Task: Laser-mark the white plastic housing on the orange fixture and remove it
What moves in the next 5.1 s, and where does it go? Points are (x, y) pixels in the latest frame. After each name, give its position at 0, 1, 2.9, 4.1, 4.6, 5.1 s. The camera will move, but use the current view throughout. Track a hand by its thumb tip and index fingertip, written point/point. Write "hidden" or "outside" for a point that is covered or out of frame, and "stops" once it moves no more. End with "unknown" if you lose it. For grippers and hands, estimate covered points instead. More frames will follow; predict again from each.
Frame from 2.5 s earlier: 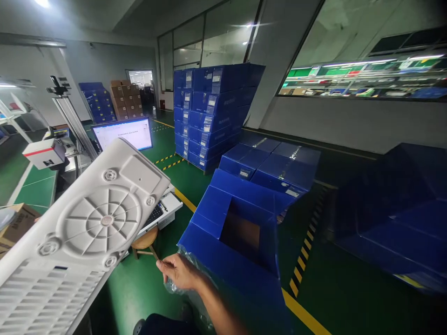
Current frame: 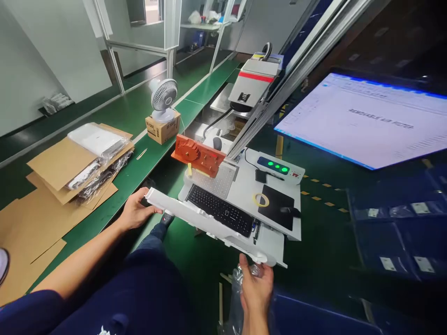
white plastic housing: (208, 226) (203, 160) (202, 147) (201, 147) (202, 151) (202, 151)
clear plastic bag: (235, 300) (212, 201) (209, 185) (206, 196) (214, 222) (222, 248)
left hand: (163, 209)/(157, 200) (179, 159)/(174, 153) (180, 141)/(176, 144) (178, 141)/(172, 145) (161, 202)/(158, 202) (167, 195)/(165, 196)
right hand: (240, 254)/(253, 257) (222, 174)/(233, 180) (230, 158)/(232, 169) (229, 168)/(226, 176) unknown

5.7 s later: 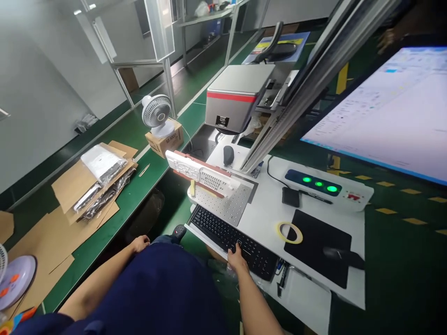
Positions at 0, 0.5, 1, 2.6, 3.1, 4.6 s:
clear plastic bag: (223, 279) hidden hidden (151, 264) (168, 314) (174, 256)
left hand: (150, 244)/(149, 244) (158, 236)/(155, 236) (175, 226)/(177, 225) (175, 316)/(193, 295) (175, 294)/(178, 284) (157, 233)/(167, 229)

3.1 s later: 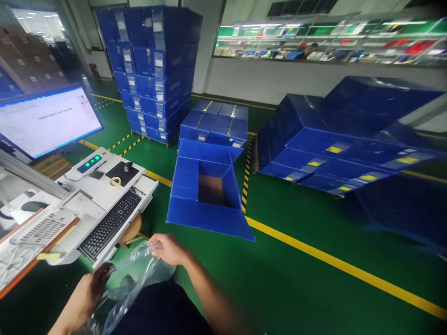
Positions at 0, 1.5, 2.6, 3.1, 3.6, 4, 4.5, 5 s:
white plastic housing: (28, 244) (28, 244) (29, 247) (29, 246) (25, 253) (26, 273) (44, 268) (33, 308)
clear plastic bag: (129, 282) (102, 283) (97, 254) (97, 254) (95, 258) (87, 268) (116, 272) (137, 271)
left hand: (112, 274)/(115, 272) (73, 323)/(77, 302) (7, 285)/outside (6, 285)/outside outside outside outside outside
right hand: (149, 257)/(146, 245) (108, 270)/(112, 262) (80, 216)/(88, 210) (79, 215)/(87, 210) (79, 220)/(89, 215) (89, 231)/(104, 222) (117, 227)/(131, 220) (127, 230)/(135, 225)

